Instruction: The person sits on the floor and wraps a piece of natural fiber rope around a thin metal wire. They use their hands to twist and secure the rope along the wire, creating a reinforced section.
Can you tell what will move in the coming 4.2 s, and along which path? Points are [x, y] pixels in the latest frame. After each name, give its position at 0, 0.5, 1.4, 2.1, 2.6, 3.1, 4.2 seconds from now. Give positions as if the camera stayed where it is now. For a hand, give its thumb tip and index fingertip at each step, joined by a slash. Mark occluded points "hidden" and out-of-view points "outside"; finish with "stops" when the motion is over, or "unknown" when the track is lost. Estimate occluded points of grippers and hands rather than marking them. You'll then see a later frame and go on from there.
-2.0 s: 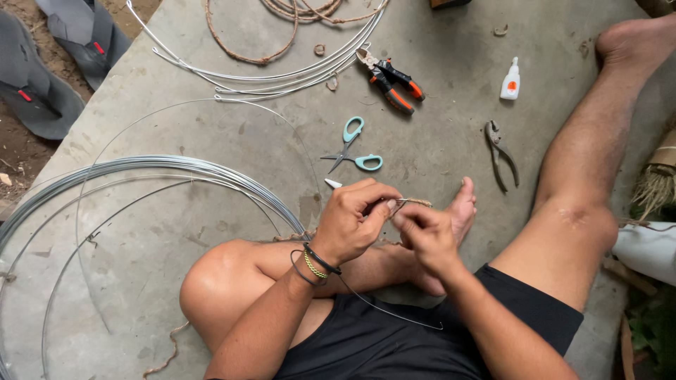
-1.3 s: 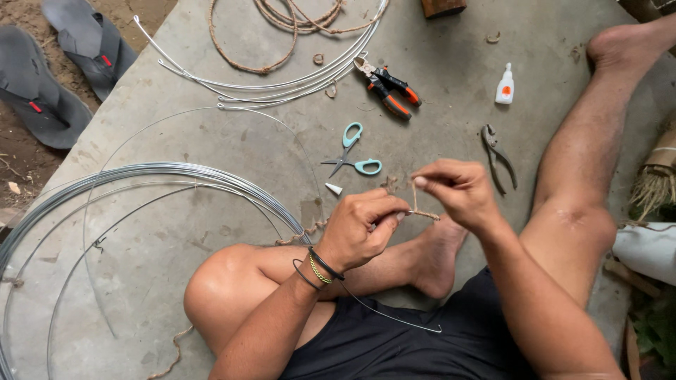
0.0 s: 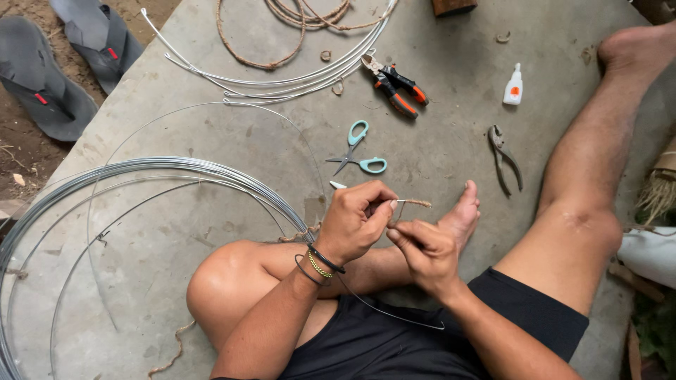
thin metal wire piece: [399, 201] [414, 213] [411, 213] [416, 219] [404, 207] [415, 221] [404, 197]
natural fiber rope strand: [400, 213] [419, 200] [414, 202] [422, 212] [398, 218] [420, 204] [439, 185]
left hand: [391, 202]/[393, 203] [406, 215]/[408, 212] [404, 215]/[406, 213] [408, 221]/[411, 217] [396, 208]/[396, 209] [408, 225]/[409, 221] [391, 202]/[399, 194]
right hand: [390, 232]/[390, 226] [427, 190]/[424, 183] [419, 195]/[416, 191] [432, 207]/[433, 197] [389, 242]/[388, 238] [439, 195]/[432, 184] [497, 199]/[472, 154]

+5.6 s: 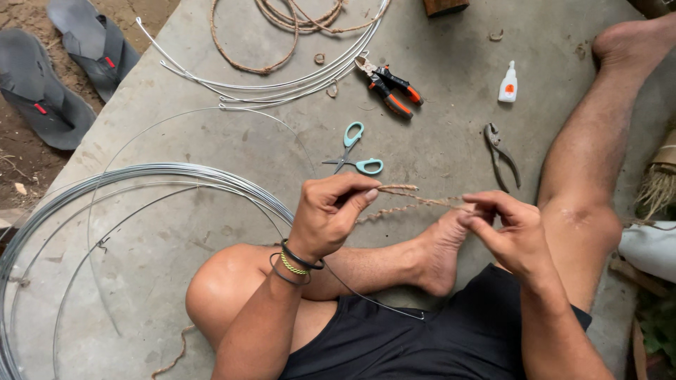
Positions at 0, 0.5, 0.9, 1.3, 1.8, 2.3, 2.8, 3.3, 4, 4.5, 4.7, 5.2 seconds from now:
thin metal wire piece: [380, 188] [375, 187] [386, 194] [413, 213] [399, 204] [418, 223] [399, 208] [420, 222] [481, 223] [533, 266] [551, 286] [534, 243]
natural fiber rope strand: [425, 201] [387, 199] [392, 207] [419, 207] [406, 205] [423, 214] [407, 209] [420, 213] [460, 219] [532, 263] [520, 259] [514, 240]
left hand: [372, 192]/[377, 183] [369, 193]/[372, 185] [380, 197]/[379, 196] [402, 218]/[406, 214] [390, 208]/[392, 207] [408, 227]/[409, 225] [392, 211]/[389, 211] [410, 229]/[416, 223] [463, 229]/[470, 220] [504, 269]/[522, 258] [547, 288]/[554, 276] [523, 248]/[522, 241]
right hand: [464, 220]/[468, 198] [390, 211]/[394, 203] [396, 230]/[395, 221] [430, 203]/[433, 195] [386, 232]/[386, 228] [432, 208]/[434, 196] [390, 235]/[388, 232] [423, 205]/[421, 200] [452, 233]/[448, 229] [546, 258]/[546, 251] [524, 251]/[524, 243] [504, 254]/[504, 253]

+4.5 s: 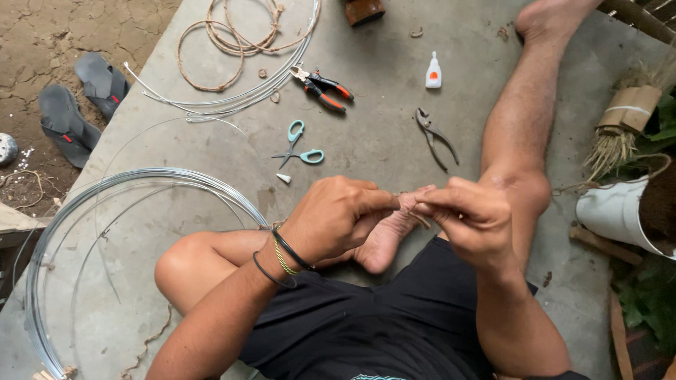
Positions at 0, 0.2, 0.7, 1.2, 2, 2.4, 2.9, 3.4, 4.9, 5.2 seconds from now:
thin metal wire piece: [408, 210] [413, 221] [409, 191] [420, 215] [393, 206] [419, 227] [390, 212] [409, 231] [387, 222] [406, 239]
natural fiber rope strand: [413, 210] [417, 213] [409, 196] [422, 204] [407, 214] [417, 226] [424, 207] [401, 224] [422, 208] [402, 227]
left hand: [383, 215]/[398, 204] [408, 223]/[417, 214] [399, 196]/[400, 191] [407, 218]/[414, 209] [378, 213]/[384, 206] [404, 233]/[410, 225] [378, 216]/[380, 210] [397, 238]/[400, 230] [377, 229]/[377, 223] [395, 246]/[398, 242]
right hand: [426, 205]/[420, 197] [420, 206]/[417, 198] [403, 210]/[401, 208] [426, 194]/[427, 189] [418, 223]/[420, 215] [395, 202]/[392, 200] [404, 258]/[401, 248] [386, 214]/[383, 215] [397, 253]/[398, 248] [399, 212]/[399, 208]

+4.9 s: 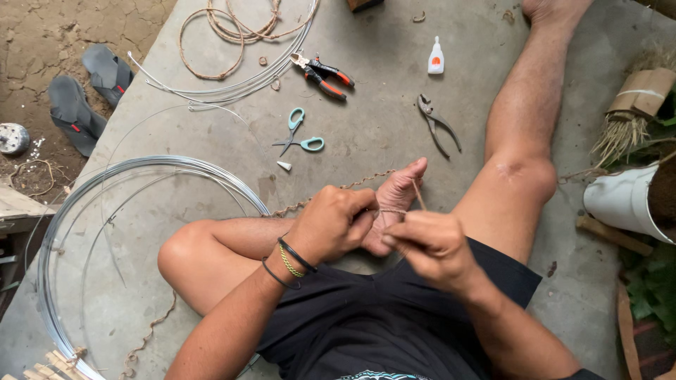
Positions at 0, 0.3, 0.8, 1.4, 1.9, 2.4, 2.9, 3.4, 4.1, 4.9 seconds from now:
thin metal wire piece: [381, 209] [399, 226] [376, 204] [390, 214] [389, 212] [380, 204] [405, 231] [376, 205] [387, 219] [392, 220]
natural fiber rope strand: [418, 195] [398, 215] [409, 200] [397, 214] [398, 210] [400, 198] [403, 220] [375, 217] [395, 219] [394, 217]
left hand: [371, 215]/[371, 210] [387, 232]/[391, 229] [366, 209]/[363, 205] [381, 216]/[381, 212] [377, 219]/[387, 210] [372, 209]/[370, 206] [392, 234]/[394, 233] [367, 211]/[365, 207] [374, 224]/[375, 221] [378, 226]/[379, 221]
right hand: [392, 240]/[392, 235] [396, 199]/[396, 196] [376, 248]/[373, 243] [377, 213]/[372, 213] [413, 210]/[407, 202] [365, 233]/[361, 230] [408, 204]/[406, 198] [375, 245]/[372, 241] [383, 214]/[377, 211] [385, 207]/[385, 205]

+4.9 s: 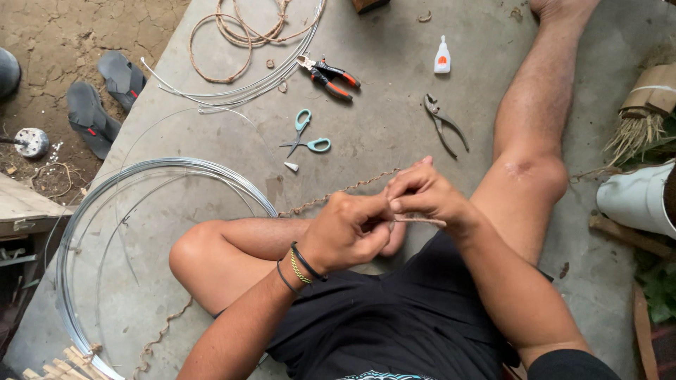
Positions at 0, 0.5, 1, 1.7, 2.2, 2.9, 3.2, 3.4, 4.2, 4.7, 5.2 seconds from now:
thin metal wire piece: [397, 220] [370, 194] [380, 198] [364, 194] [369, 193] [371, 210] [374, 212] [369, 196] [383, 209] [370, 179] [394, 209]
natural fiber rope strand: [400, 217] [370, 207] [389, 199] [366, 208] [375, 204] [381, 214] [384, 214] [380, 198] [389, 196] [370, 199] [411, 196]
left hand: [383, 226]/[385, 221] [360, 200]/[367, 192] [372, 203]/[374, 200] [350, 198]/[336, 201] [349, 197]/[360, 189] [360, 213]/[365, 201] [366, 212]/[366, 206] [358, 199]/[359, 194] [372, 210]/[378, 203] [361, 182]/[361, 177] [382, 212]/[390, 204]
right hand: [391, 207]/[391, 205] [377, 224]/[372, 219] [369, 227]/[366, 214] [369, 227]/[366, 218] [383, 219]/[380, 212] [379, 209]/[375, 209] [378, 205]/[374, 207] [374, 200]/[370, 200] [397, 183]/[393, 174] [365, 232]/[364, 226] [426, 174]/[427, 167]

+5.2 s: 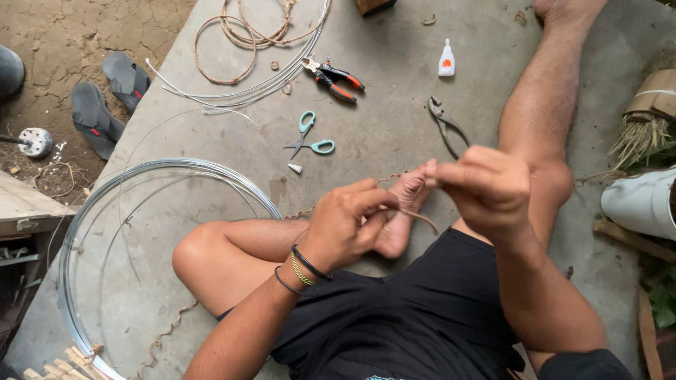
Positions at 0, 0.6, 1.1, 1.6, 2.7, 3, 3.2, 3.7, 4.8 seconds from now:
thin metal wire piece: [399, 210] [398, 194] [402, 215] [386, 207] [384, 207] [383, 204] [402, 223] [380, 205] [379, 208]
natural fiber rope strand: [416, 196] [388, 213] [418, 209] [395, 208] [393, 206] [388, 224] [405, 213] [388, 203] [380, 223]
left hand: [387, 213]/[395, 204] [383, 199]/[390, 190] [389, 217]/[395, 212] [376, 211]/[377, 205] [374, 210]/[372, 206] [374, 206]/[370, 203] [389, 225]/[389, 221] [370, 207]/[366, 207] [369, 209]/[366, 207]
right hand: [431, 175]/[433, 167] [377, 244]/[371, 239] [434, 195]/[442, 182] [374, 216]/[366, 212] [371, 227]/[366, 227] [404, 254]/[400, 241] [421, 204]/[419, 191] [376, 222]/[367, 225] [382, 248]/[381, 242]

